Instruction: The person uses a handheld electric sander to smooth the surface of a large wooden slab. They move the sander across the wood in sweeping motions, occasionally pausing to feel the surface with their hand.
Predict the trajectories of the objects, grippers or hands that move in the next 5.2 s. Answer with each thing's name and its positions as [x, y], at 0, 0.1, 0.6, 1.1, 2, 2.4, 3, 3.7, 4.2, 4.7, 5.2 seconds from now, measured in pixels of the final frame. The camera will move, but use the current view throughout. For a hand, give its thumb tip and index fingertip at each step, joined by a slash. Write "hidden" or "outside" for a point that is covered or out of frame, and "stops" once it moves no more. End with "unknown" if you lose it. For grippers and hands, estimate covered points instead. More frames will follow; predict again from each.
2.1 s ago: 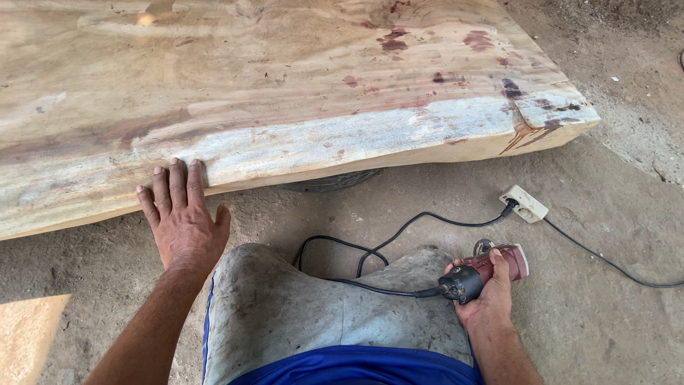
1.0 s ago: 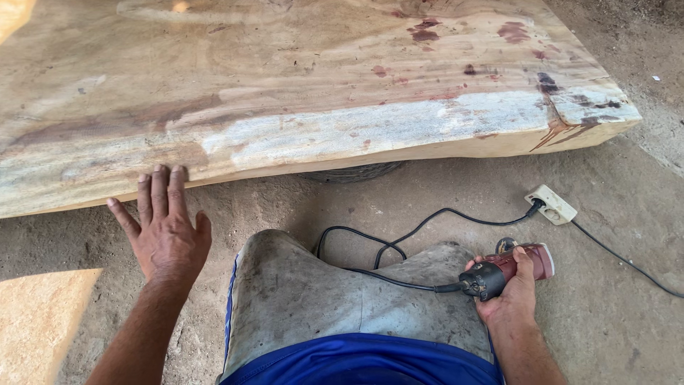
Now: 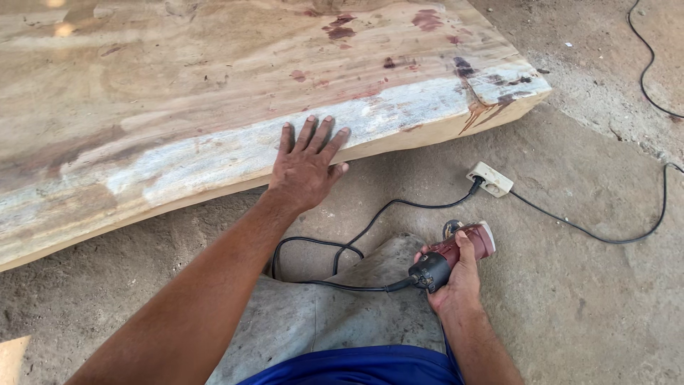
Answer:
red and black corded sander: [450, 253] [451, 254] [452, 253] [461, 257] [397, 212] [358, 215] [332, 224] [313, 213] [382, 229] [342, 247] [259, 132]
left hand: [348, 168]/[347, 131] [336, 165]/[337, 129] [273, 175]/[261, 134] [277, 187]/[263, 126] [250, 194]/[238, 129] [242, 200]/[234, 137] [253, 191]/[235, 144] [181, 169]/[171, 140] [159, 186]/[152, 161] [183, 182]/[171, 158] [189, 292]/[185, 196]
right hand: [460, 231]/[451, 243] [466, 230]/[450, 243] [461, 231]/[450, 243] [472, 236]/[458, 246] [390, 214]/[385, 206] [363, 213]/[337, 187] [318, 226]/[324, 202] [298, 206]/[311, 208] [350, 231]/[383, 222] [297, 242]/[344, 217] [225, 115]/[257, 123]

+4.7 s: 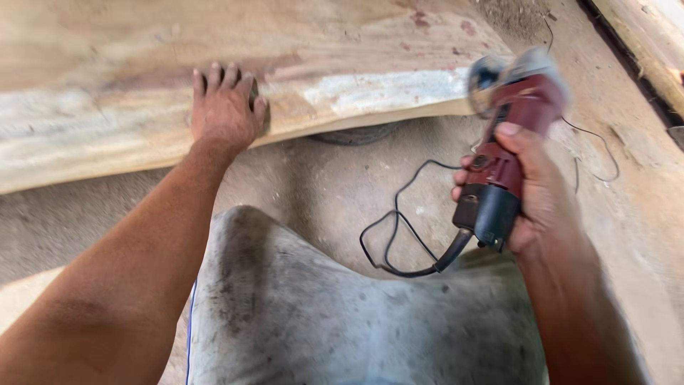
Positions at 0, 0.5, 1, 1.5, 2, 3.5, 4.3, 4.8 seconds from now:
red and black corded sander: [510, 144] [436, 61] [408, 104] [395, 116] [409, 136] [294, 156] [414, 126] [357, 142]
left hand: [264, 98]/[248, 73] [430, 147]/[403, 86] [407, 216]/[369, 159] [414, 230]/[368, 175] [189, 279]/[165, 274] [130, 370]/outside [132, 369]/outside [132, 368]/outside
right hand: [501, 130]/[489, 134] [433, 38]/[420, 56] [404, 86]/[393, 107] [377, 116]/[382, 126] [388, 131]/[394, 141] [265, 158]/[288, 164] [392, 118]/[404, 129] [334, 137]/[350, 149]

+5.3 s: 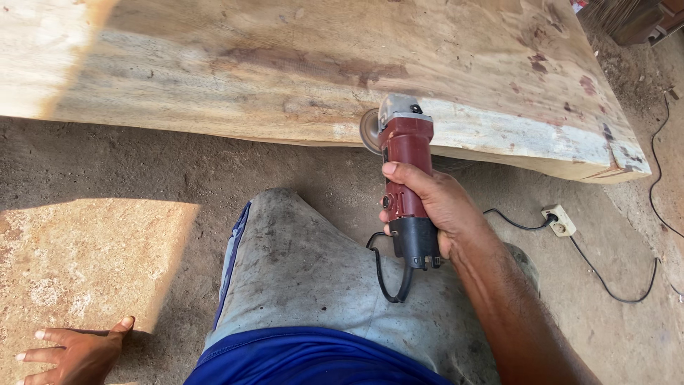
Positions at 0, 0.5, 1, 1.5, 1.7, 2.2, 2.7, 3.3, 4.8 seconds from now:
red and black corded sander: [407, 175] [362, 159] [452, 148] [387, 143] [350, 140] [403, 146] [444, 141] [307, 134] [276, 112]
left hand: [116, 298]/outside [131, 307]/[25, 324] [132, 308]/[27, 326] [139, 310]/[42, 327] [140, 309]/[43, 327] [136, 312]/[34, 330] [144, 311]/[30, 331] [159, 315]/[49, 335] [157, 326]/[51, 350]
right hand: [388, 168]/[390, 178] [342, 155]/[349, 164] [436, 132]/[436, 144] [368, 128]/[372, 145] [325, 130]/[334, 145] [385, 136]/[391, 149] [428, 124]/[430, 138] [283, 127]/[297, 143] [247, 108]/[265, 123]

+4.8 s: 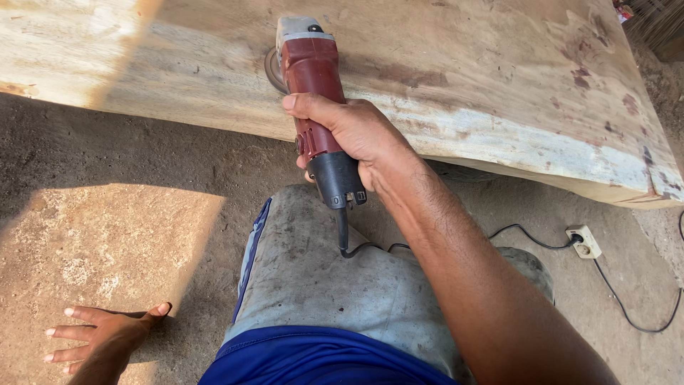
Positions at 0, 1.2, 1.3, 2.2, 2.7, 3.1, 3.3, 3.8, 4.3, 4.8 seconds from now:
red and black corded sander: [318, 109] [481, 127] [459, 119] [421, 98] [493, 117] [397, 100] [320, 81] [462, 116] [524, 140] [397, 105]
left hand: [162, 304]/[59, 314] [151, 293]/[31, 302] [154, 294]/[37, 303] [151, 300]/[45, 309] [133, 281]/[15, 322] [148, 286]/[29, 298] [154, 286]/[35, 297] [146, 289]/[31, 294] [61, 270]/[18, 292] [47, 50]/outside
right hand: [291, 102]/[304, 119] [470, 106]/[465, 122] [447, 98]/[442, 114] [405, 80]/[408, 96] [481, 93]/[476, 111] [378, 87]/[382, 103] [292, 71]/[303, 91] [450, 100]/[448, 114] [517, 117]/[508, 133] [380, 92]/[374, 110]

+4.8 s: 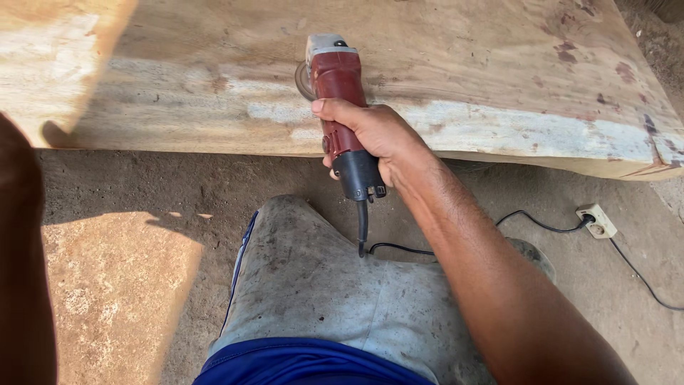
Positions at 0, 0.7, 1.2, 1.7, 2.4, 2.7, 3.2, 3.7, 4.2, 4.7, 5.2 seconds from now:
red and black corded sander: [342, 115] [527, 127] [483, 120] [585, 122] [479, 120] [550, 152] [505, 129] [439, 109] [379, 81] [254, 41] [213, 47]
left hand: [27, 120]/outside [101, 51]/[76, 78] [122, 22]/[102, 48] [135, 19]/[103, 25] outside/[65, 2] [128, 12]/[70, 3] [131, 1]/outside outside outside outside outside
right hand: [316, 106]/[325, 124] [514, 110]/[511, 124] [469, 109]/[470, 126] [573, 103]/[564, 116] [468, 115]/[470, 127] [533, 140]/[530, 149] [494, 115]/[493, 125] [427, 91]/[426, 106] [362, 61]/[372, 77] [221, 18]/[253, 41] [178, 31]/[219, 62]

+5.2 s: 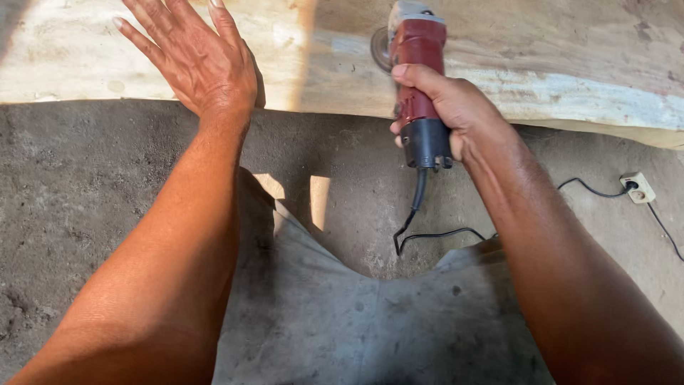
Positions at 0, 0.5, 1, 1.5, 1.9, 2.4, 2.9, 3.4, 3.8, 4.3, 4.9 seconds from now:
red and black corded sander: [418, 83] [584, 94] [438, 92] [493, 109] [609, 129] [538, 141] [509, 128] [620, 148] [504, 153] [605, 164] [590, 168]
left hand: [221, 7]/outside [216, 1]/outside outside outside [207, 2]/outside [213, 20]/outside [227, 24]/[187, 3] [307, 234]/[287, 191] [314, 240]/[286, 213] [319, 241]/[293, 212] [327, 242]/[299, 213]
right hand: [400, 75]/[408, 93] [569, 70]/[569, 81] [420, 84]/[421, 98] [480, 97]/[476, 111] [600, 110]/[589, 125] [527, 123]/[518, 139] [494, 119]/[492, 131] [612, 125]/[606, 140] [492, 149]/[489, 157] [591, 149]/[595, 160] [575, 154]/[575, 165]

